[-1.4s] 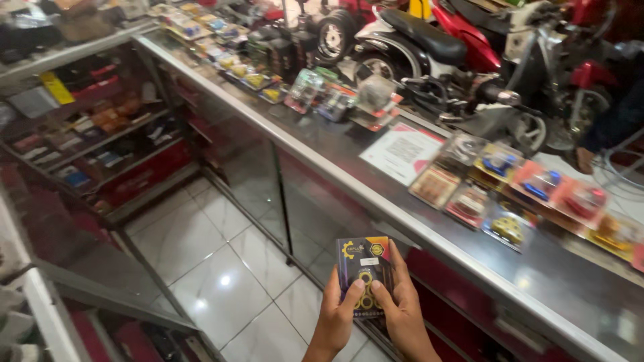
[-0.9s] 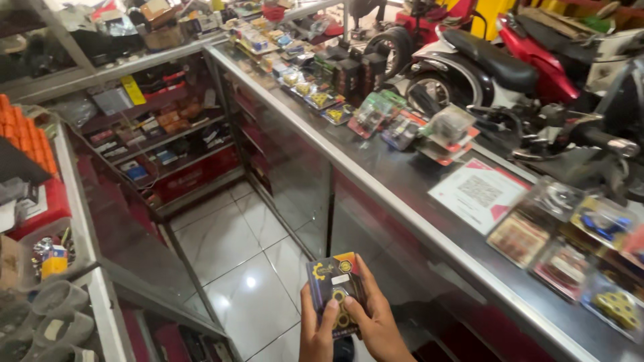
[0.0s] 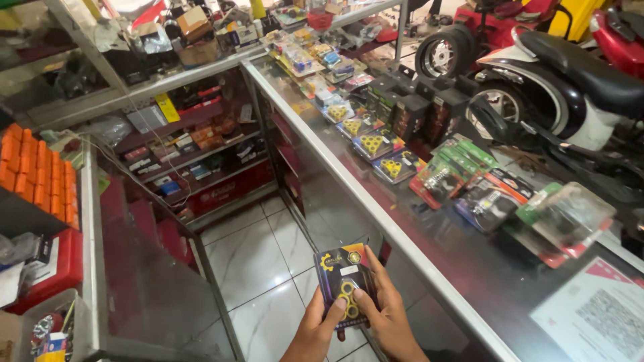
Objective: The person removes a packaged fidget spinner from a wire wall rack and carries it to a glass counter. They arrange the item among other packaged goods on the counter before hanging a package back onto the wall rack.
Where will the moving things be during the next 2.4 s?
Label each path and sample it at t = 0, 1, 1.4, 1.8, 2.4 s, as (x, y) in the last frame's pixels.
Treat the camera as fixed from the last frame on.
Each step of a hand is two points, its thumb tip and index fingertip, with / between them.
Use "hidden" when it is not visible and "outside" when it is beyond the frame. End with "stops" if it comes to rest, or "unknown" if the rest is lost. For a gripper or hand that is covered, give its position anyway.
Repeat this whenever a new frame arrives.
blister pack of yellow rings: (346, 288) (270, 182) (252, 166) (277, 146) (326, 128)
left hand: (342, 300)/(345, 279) (261, 186)/(269, 174) (249, 150)/(251, 148) (275, 129)/(277, 129) (331, 111)/(332, 110)
right hand: (354, 293)/(365, 249) (272, 183)/(287, 158) (257, 169)/(272, 147) (281, 154)/(300, 133) (320, 140)/(352, 121)

